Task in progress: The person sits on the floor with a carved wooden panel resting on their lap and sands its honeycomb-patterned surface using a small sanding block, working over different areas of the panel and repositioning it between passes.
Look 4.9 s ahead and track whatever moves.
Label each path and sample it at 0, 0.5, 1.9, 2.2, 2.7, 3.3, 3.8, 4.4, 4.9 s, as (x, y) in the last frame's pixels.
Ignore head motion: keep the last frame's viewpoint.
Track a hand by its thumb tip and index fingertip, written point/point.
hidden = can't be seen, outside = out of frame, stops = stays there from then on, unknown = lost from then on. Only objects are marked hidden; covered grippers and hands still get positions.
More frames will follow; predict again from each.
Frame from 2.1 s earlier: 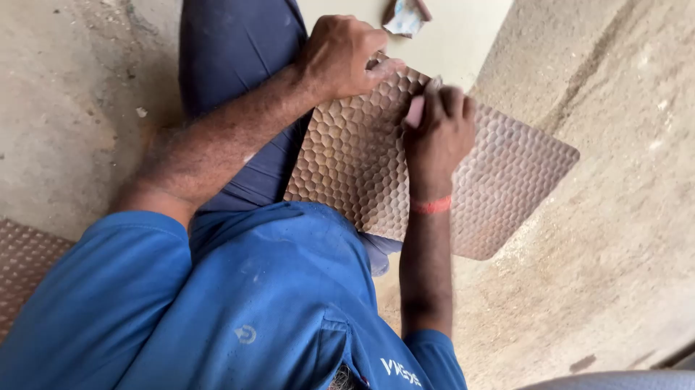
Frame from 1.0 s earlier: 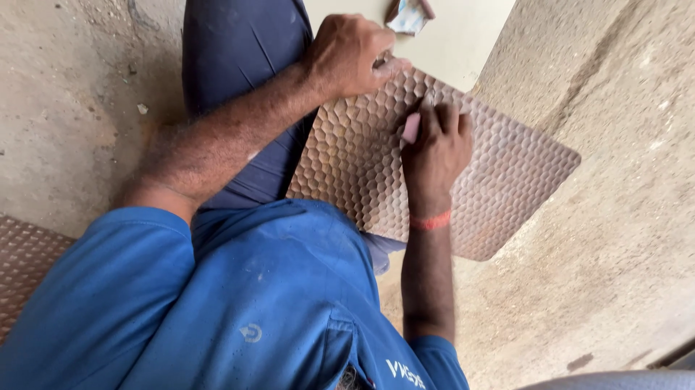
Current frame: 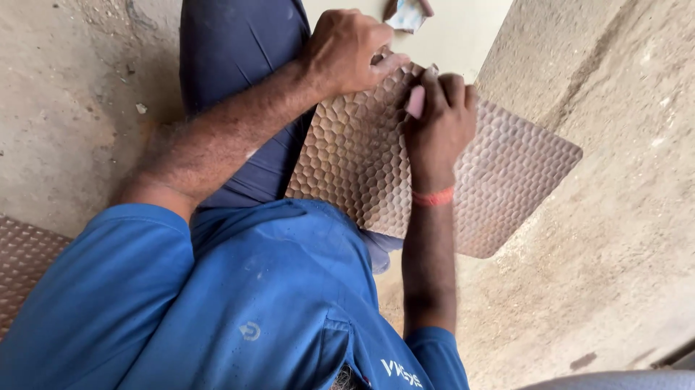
folded pink sandpaper: (418, 100) (410, 102) (405, 103) (404, 103) (404, 122) (401, 84) (393, 95) (403, 112) (395, 110)
left hand: (405, 59)/(377, 49) (409, 53)/(379, 45) (404, 53)/(376, 43) (403, 51)/(377, 44) (401, 51)/(372, 47) (404, 55)/(377, 46) (404, 52)/(375, 44) (406, 53)/(376, 43) (404, 45)/(377, 34)
right hand: (421, 90)/(429, 71) (417, 97)/(425, 75) (405, 90)/(414, 72) (406, 102)/(415, 78) (409, 116)/(409, 98) (404, 91)/(416, 62) (402, 89)/(407, 74) (408, 104)/(415, 81) (398, 100)/(405, 85)

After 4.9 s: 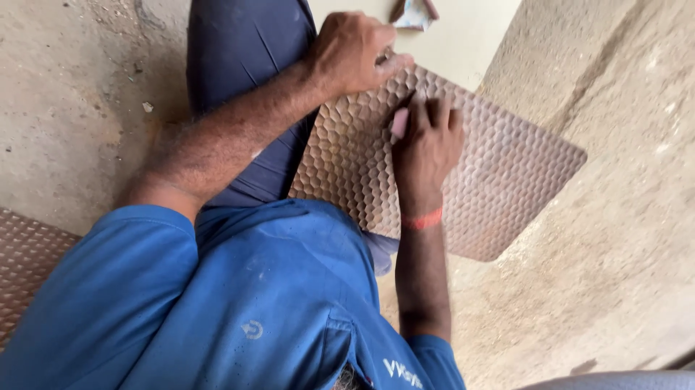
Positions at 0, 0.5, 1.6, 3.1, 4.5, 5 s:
folded pink sandpaper: (402, 120) (400, 109) (405, 119) (392, 109) (391, 85) (390, 87)
left hand: (411, 59)/(385, 47) (410, 63)/(386, 52) (409, 61)/(382, 53) (399, 34)/(382, 55) (400, 25)/(387, 42) (404, 22)/(394, 36)
right hand: (405, 110)/(412, 96) (402, 103)/(414, 79) (402, 108)/(406, 101) (390, 103)/(402, 79) (384, 82)/(400, 61) (393, 85)/(399, 67)

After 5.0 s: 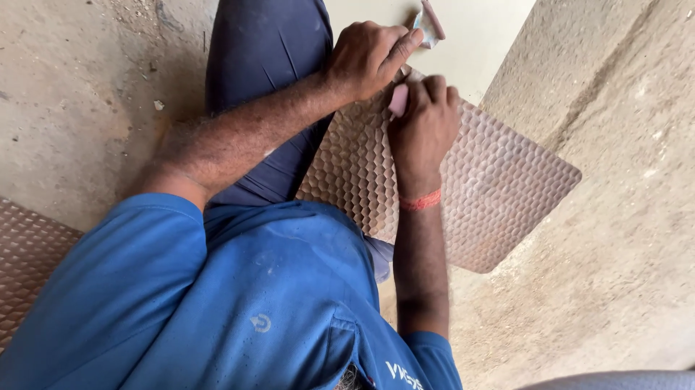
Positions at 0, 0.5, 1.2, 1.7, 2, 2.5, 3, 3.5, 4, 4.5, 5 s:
folded pink sandpaper: (401, 99) (394, 93) (393, 92) (389, 83) (390, 83) (379, 84) (377, 100) (376, 73) (366, 92) (361, 101) (364, 106)
left hand: (417, 37)/(406, 51) (403, 47)/(419, 26) (401, 46)/(414, 23) (393, 5)/(397, 55) (392, 9)/(398, 53) (390, 5)/(404, 48) (381, 1)/(406, 42) (381, 3)/(420, 32) (383, 0)/(422, 40) outside/(417, 39) outside/(416, 39)
right hand: (403, 96)/(410, 80) (388, 97)/(403, 70) (392, 88)/(398, 74) (382, 82)/(404, 59) (387, 82)/(403, 62) (381, 85)/(394, 57) (377, 94)/(385, 73) (371, 77)/(390, 48) (367, 85)/(377, 62) (366, 91)/(370, 68) (374, 99)/(379, 73)

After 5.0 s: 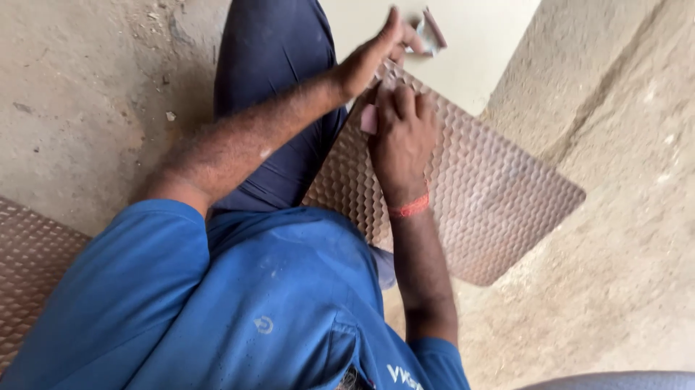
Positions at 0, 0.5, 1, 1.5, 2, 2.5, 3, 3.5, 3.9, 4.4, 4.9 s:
honeycomb-carved wooden panel: (442, 181) (445, 180) (443, 180) (444, 178) (440, 183) (439, 190) (416, 207) (423, 225) (418, 225) stops
folded pink sandpaper: (370, 117) (373, 113) (383, 119) (382, 113) (456, 116) (459, 163) (443, 184) (446, 185) (437, 168) (436, 174) (464, 179)
left hand: (388, 15)/(421, 52) (390, 17)/(420, 52) (396, 22)/(420, 51) (393, 21)/(414, 60) (416, 57)/(397, 69) (407, 84)/(406, 79) (446, 117)/(444, 108) (422, 158)/(415, 145) (422, 166)/(408, 151) stops
right hand: (379, 110)/(384, 84) (376, 109)/(384, 83) (383, 118)/(395, 89) (385, 107)/(396, 91) (444, 109)/(448, 97) (429, 152)/(462, 152) (433, 179)/(452, 163) (441, 176)/(458, 162) (430, 165)/(457, 150) (432, 166)/(451, 151) (469, 172)/(476, 159)

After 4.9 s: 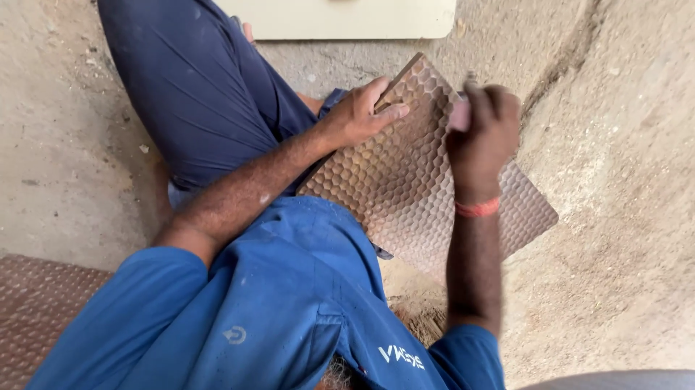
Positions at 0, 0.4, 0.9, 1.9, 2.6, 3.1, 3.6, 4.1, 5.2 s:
folded pink sandpaper: (462, 112) (464, 112) (464, 103) (465, 94) (462, 100) (458, 98) (487, 107) (463, 110) (465, 107)
left hand: (405, 111)/(393, 100) (404, 108)/(393, 79) (406, 109)/(397, 78) (407, 112)/(394, 88) (406, 113)/(393, 83) (404, 110)/(391, 81) (404, 112)/(391, 84) stops
right hand: (466, 101)/(468, 83) (455, 110)/(467, 103) (443, 95)/(451, 97) (447, 89)/(455, 92) (443, 99)/(451, 103) (444, 88)/(455, 101) (464, 89)/(474, 111) (446, 102)/(455, 112) (443, 103)/(452, 110)

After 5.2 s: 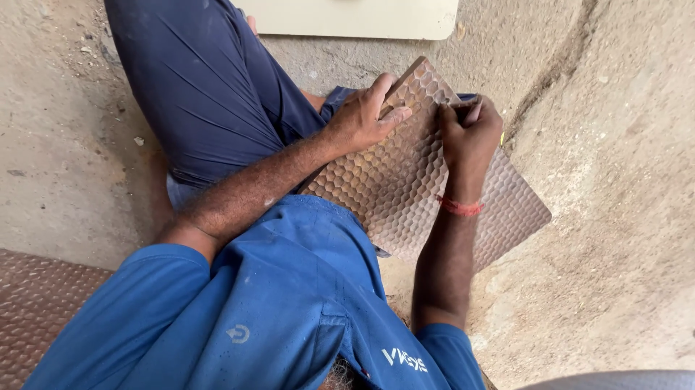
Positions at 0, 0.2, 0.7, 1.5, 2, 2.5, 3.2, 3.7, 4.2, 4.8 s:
folded pink sandpaper: (468, 112) (470, 111) (471, 112) (479, 115) (470, 106) (468, 103) (468, 91) (459, 90) (459, 90) (454, 77)
right hand: (446, 106)/(455, 114) (452, 100)/(459, 110) (448, 106)/(456, 113) (460, 100)/(465, 111) (450, 96)/(457, 107) (448, 92)/(461, 106) (444, 83)/(455, 95) (437, 84)/(454, 96) (436, 79)/(448, 91) (431, 76)/(442, 81)

